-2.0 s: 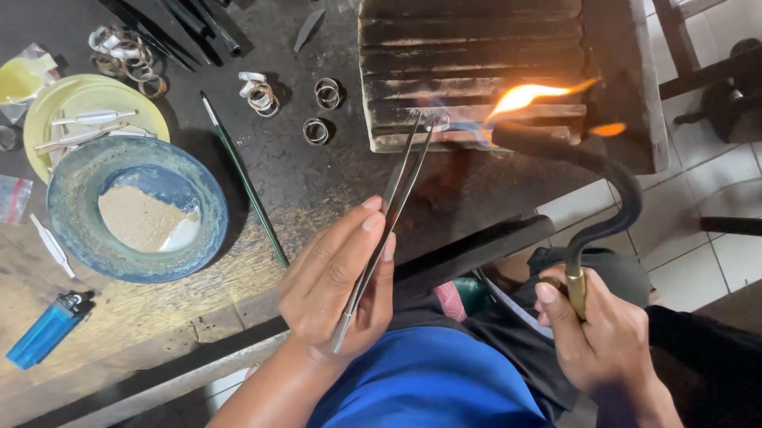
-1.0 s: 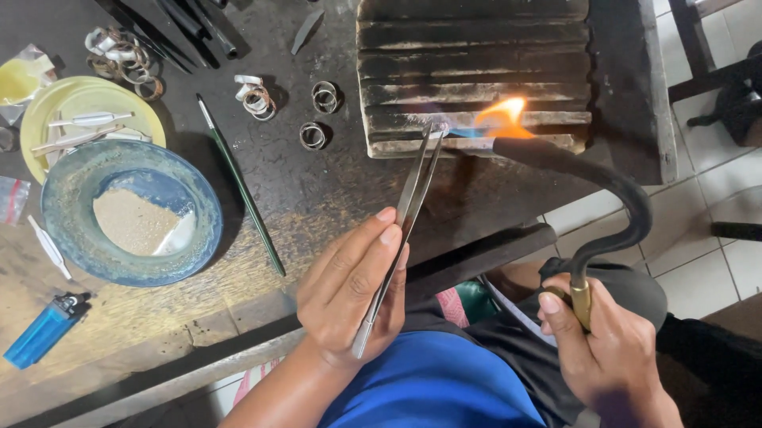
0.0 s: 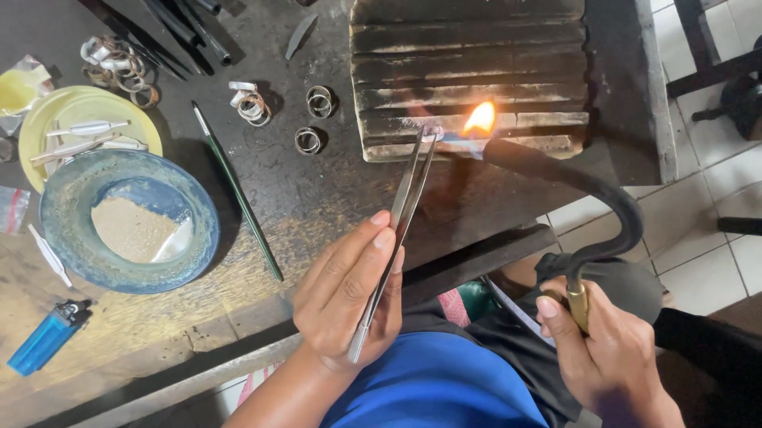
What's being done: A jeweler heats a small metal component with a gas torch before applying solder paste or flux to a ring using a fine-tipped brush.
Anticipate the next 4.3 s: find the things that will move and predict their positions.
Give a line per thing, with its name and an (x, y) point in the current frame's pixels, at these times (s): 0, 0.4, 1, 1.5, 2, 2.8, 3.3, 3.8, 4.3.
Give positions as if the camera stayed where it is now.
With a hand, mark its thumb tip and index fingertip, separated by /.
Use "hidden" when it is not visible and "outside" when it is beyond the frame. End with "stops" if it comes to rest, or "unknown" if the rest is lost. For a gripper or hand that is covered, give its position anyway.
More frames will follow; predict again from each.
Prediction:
gas torch with curved black neck and brass handle: (631, 226) (635, 227) (646, 222) (645, 222) (644, 229) (651, 222) (645, 221) (663, 222) (674, 218)

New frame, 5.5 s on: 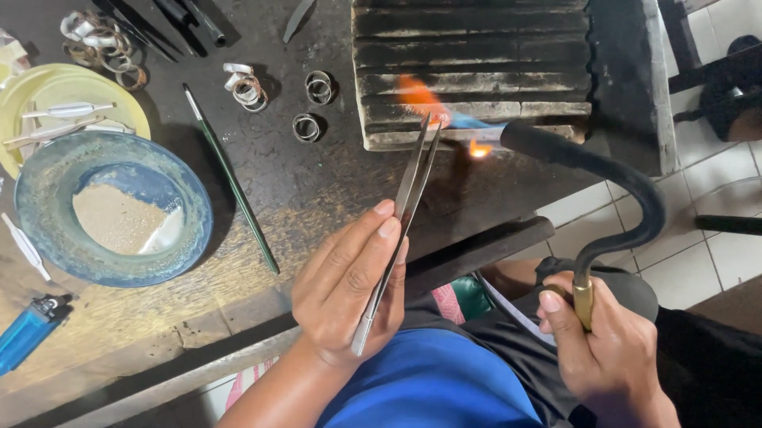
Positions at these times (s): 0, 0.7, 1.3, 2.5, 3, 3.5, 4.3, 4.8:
gas torch with curved black neck and brass handle: (652, 216) (641, 205) (656, 195) (638, 211) (642, 213) (651, 215) (639, 216) (641, 216)
left hand: (402, 238)/(395, 226) (402, 249)/(398, 241) (403, 247)/(399, 240) (395, 245)/(386, 231) (397, 242)/(389, 227) stops
right hand: (555, 297)/(550, 289) (556, 298)/(551, 297) (571, 289)/(563, 289) (549, 294)/(547, 285) stops

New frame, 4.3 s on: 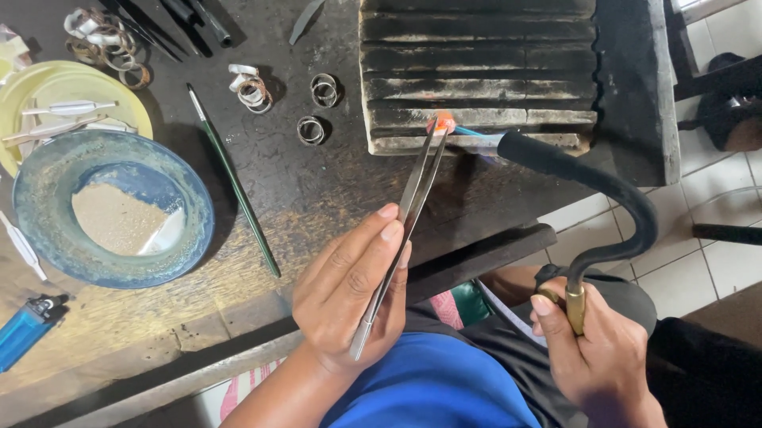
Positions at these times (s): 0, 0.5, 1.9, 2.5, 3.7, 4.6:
long metal tweezers: (400, 240) (400, 240) (399, 239) (383, 239) (376, 240) (396, 234)
gas torch with curved black neck and brass handle: (644, 225) (646, 225) (650, 224) (748, 210) (727, 202) (710, 197)
left hand: (406, 246)/(398, 232) (403, 246)/(397, 230) (405, 244)/(398, 230) (388, 248)/(378, 232) (383, 241)/(373, 226) (401, 237)/(395, 224)
right hand: (547, 303)/(543, 298) (548, 303)/(544, 295) (550, 301)/(545, 296) (571, 290)/(559, 296) (556, 288)/(544, 298) (557, 285)/(548, 290)

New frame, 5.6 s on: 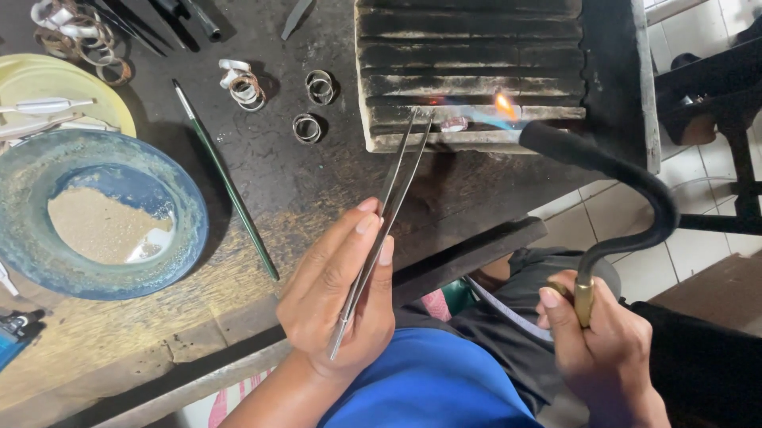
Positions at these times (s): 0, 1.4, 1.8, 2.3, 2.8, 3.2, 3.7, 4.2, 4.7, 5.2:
long metal tweezers: (377, 235) (377, 237) (380, 236) (391, 240) (405, 234) (406, 236) (390, 236) (390, 236) (417, 251) (437, 266)
gas torch with curved black neck and brass handle: (666, 212) (673, 224) (668, 221) (706, 201) (674, 198) (629, 209) (672, 213) (632, 201) (715, 181) (634, 193)
left hand: (382, 240)/(371, 222) (385, 240)/(372, 225) (388, 239)/(375, 225) (396, 240)/(389, 227) (409, 238)/(406, 222) (410, 241)/(405, 224) (397, 237)/(386, 222) (397, 238)/(385, 222) (424, 254)/(419, 239) (443, 261)/(444, 251)
right hand: (555, 293)/(551, 287) (551, 294)/(542, 294) (550, 292)/(543, 290) (562, 281)/(554, 279) (555, 281)/(549, 275) (545, 288)/(545, 281) (554, 288)/(546, 284) (548, 283)/(545, 278) (571, 264)/(564, 266) (558, 278)/(552, 275)

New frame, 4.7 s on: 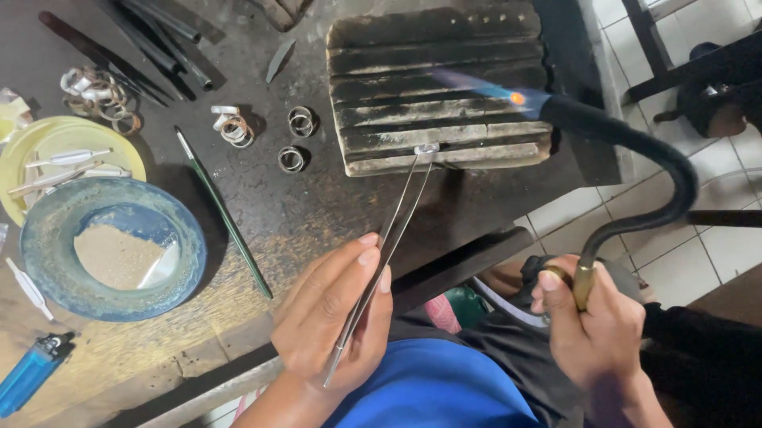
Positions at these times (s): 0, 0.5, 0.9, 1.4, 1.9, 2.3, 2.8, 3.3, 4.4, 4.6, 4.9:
long metal tweezers: (376, 270) (391, 283) (391, 289) (394, 276) (394, 250) (381, 256) (373, 256) (380, 259) (240, 290) (62, 284) (13, 177)
gas torch with curved black neck and brass handle: (685, 185) (613, 200) (619, 200) (630, 199) (619, 196) (607, 201) (613, 215) (641, 209) (602, 231) (605, 231) (611, 240)
small silver ring: (426, 149) (426, 149) (426, 149) (426, 149) (430, 146) (427, 149) (427, 149) (424, 148) (304, 157) (160, 157) (170, 130)
left hand: (386, 271)/(375, 259) (397, 278)/(395, 269) (396, 288)/(396, 275) (398, 282)/(400, 265) (397, 254)/(397, 240) (385, 261)/(383, 247) (377, 261)/(371, 248) (385, 262)/(382, 250) (252, 277)/(236, 273) (97, 254)/(77, 241) (62, 165)/(71, 154)
right hand: (552, 274)/(548, 276) (543, 287)/(540, 285) (546, 289)/(542, 287) (545, 286)/(540, 289) (541, 282)/(537, 280) (535, 284)/(533, 280) (536, 290)/(533, 283) (539, 283)/(534, 280) (532, 273)/(528, 298) (531, 275)/(529, 298) (537, 282)/(534, 294)

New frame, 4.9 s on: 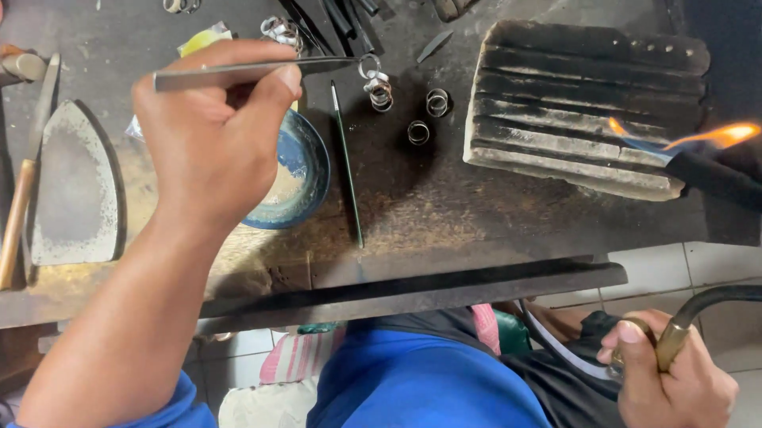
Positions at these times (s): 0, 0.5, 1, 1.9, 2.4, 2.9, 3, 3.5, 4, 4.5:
long metal tweezers: (256, 71) (289, 63) (333, 150) (397, 278) stops
gas torch with curved black neck and brass handle: (732, 294) (733, 295) outside outside hidden hidden hidden hidden hidden hidden
small silver ring: (369, 67) (379, 79) (385, 86) stops
left hand: (288, 72)/(295, 66) (309, 67)/(324, 78) (335, 264)/(327, 243) (405, 278)/(400, 265) (401, 279)/(394, 266) (400, 279)/(394, 264) (399, 280)/(394, 267) (397, 280)/(392, 268) (400, 276)/(396, 263) (400, 276)/(397, 263)
right hand: (628, 313)/(619, 325) (630, 312)/(617, 328) (688, 290)/(673, 277) (652, 240)/(660, 266) (592, 249)/(599, 227) (587, 261)/(586, 260) (584, 258)/(582, 253) (557, 259)/(565, 245) (601, 317)/(627, 317) (597, 311)/(623, 310)

